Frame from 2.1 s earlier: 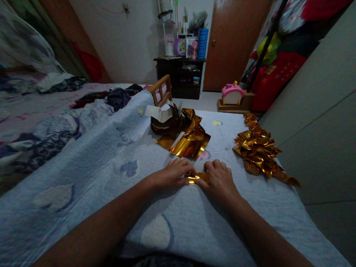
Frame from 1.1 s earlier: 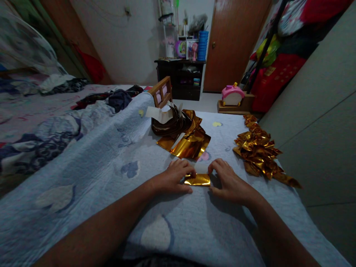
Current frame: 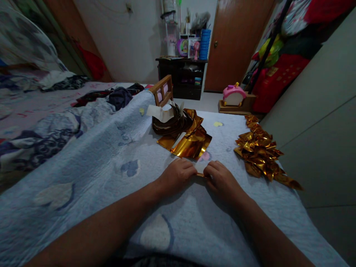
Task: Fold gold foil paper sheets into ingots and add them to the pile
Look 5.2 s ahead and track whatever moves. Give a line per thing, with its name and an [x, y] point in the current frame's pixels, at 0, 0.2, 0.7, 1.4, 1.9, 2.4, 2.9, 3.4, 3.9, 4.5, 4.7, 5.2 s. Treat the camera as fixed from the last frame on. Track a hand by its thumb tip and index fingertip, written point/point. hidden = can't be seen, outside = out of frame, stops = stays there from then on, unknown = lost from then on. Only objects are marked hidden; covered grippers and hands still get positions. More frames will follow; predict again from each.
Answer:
gold foil paper sheet: [200, 176] [199, 176] [193, 181] [197, 179] stops
left hand: [196, 174]/[195, 176] [195, 172]/[194, 175] [192, 171]/[188, 175] [190, 174]/[190, 178] [188, 185]/[191, 181] [189, 185]/[192, 186] [192, 184]/[193, 188] [193, 187]/[194, 187] [193, 183]/[192, 185] [192, 181]/[190, 184] stops
right hand: [209, 177]/[205, 179] [206, 178]/[204, 181] [198, 187]/[193, 188] [207, 176]/[201, 180] [209, 182]/[202, 181] [198, 191]/[194, 189] [201, 189]/[196, 190] [198, 184]/[197, 190] [200, 182]/[199, 187] stops

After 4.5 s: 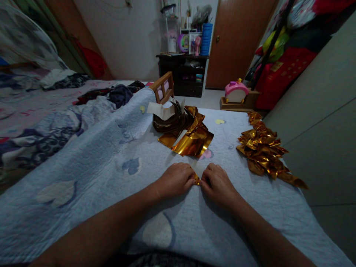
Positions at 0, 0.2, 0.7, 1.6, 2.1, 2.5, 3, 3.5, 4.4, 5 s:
gold foil paper sheet: [197, 177] [198, 176] [197, 176] [197, 175] [196, 176] [196, 176] [197, 174] [197, 173] [200, 172] [204, 164]
left hand: [194, 179]/[191, 182] [193, 179]/[190, 182] [195, 180]/[190, 182] [196, 180]/[190, 176] [194, 181]/[191, 177] [194, 181]/[191, 177] [194, 181]/[193, 166] [195, 182]/[198, 163] [195, 180]/[200, 151] [201, 172]/[197, 168]
right hand: [201, 179]/[202, 184] [201, 180]/[202, 184] [201, 178]/[203, 184] [201, 178]/[202, 183] [199, 179]/[202, 181] [199, 181]/[203, 176] [207, 181]/[205, 171] [198, 181]/[198, 164] [204, 182]/[199, 182] [200, 174]/[198, 171]

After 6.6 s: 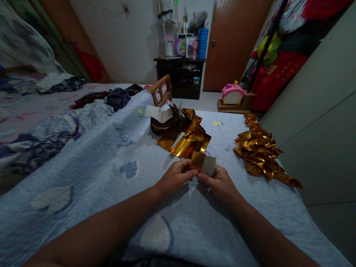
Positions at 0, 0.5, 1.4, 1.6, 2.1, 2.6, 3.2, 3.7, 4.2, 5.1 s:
gold foil paper sheet: [202, 164] [199, 176] [198, 179] stops
left hand: [202, 172]/[200, 169] [200, 175]/[197, 166] [196, 177]/[198, 176] [194, 179]/[199, 176] [196, 174]/[199, 176] [196, 176]/[199, 175] [196, 175]/[196, 176] stops
right hand: [196, 174]/[195, 170] [204, 166]/[201, 165] [204, 171]/[203, 171] [203, 171]/[203, 169] [203, 169]/[203, 168] [204, 168]/[203, 170] [202, 173]/[199, 175] [202, 175]/[197, 176] stops

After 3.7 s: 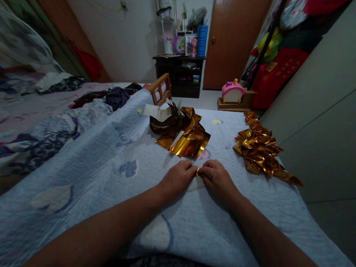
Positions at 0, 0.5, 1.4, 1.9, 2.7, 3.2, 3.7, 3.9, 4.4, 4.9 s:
right hand: [202, 173]/[197, 174] [201, 173]/[196, 175] [203, 174]/[196, 175] [211, 176]/[199, 175] [216, 179]/[201, 177] [218, 180]/[207, 183] [212, 180]/[199, 177] [215, 180]/[201, 178] [208, 175]/[204, 177] [205, 180]/[198, 178]

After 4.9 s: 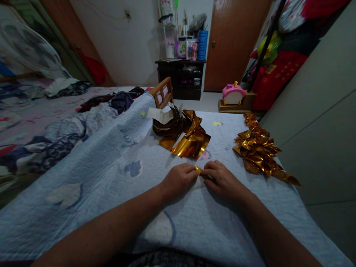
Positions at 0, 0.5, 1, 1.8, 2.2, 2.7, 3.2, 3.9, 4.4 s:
left hand: [197, 177]/[200, 177] [194, 194]/[199, 178] [197, 176]/[198, 177] [195, 176]/[200, 166] [197, 177]/[201, 170] [201, 175]/[204, 170] [198, 169]/[201, 163] [197, 172]/[201, 168] [195, 176]/[200, 170]
right hand: [205, 179]/[199, 178] [209, 185]/[198, 176] [204, 178]/[198, 177] [205, 174]/[202, 178] [206, 173]/[207, 175] [205, 170]/[207, 170] [208, 177]/[204, 165] [206, 180]/[198, 178] [197, 184]/[196, 185]

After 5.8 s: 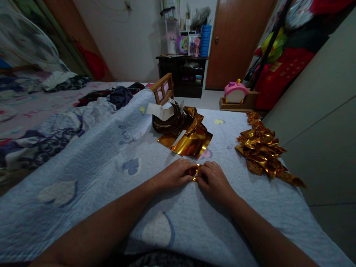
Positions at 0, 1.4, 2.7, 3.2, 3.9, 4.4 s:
left hand: [193, 179]/[201, 171] [193, 179]/[201, 171] [195, 179]/[199, 171] [193, 178]/[201, 171] [192, 175]/[195, 174] [193, 171]/[194, 174]
right hand: [198, 176]/[198, 179] [199, 175]/[198, 178] [200, 177]/[203, 170] [206, 170]/[204, 167] [209, 173]/[203, 170] [205, 174]/[200, 171]

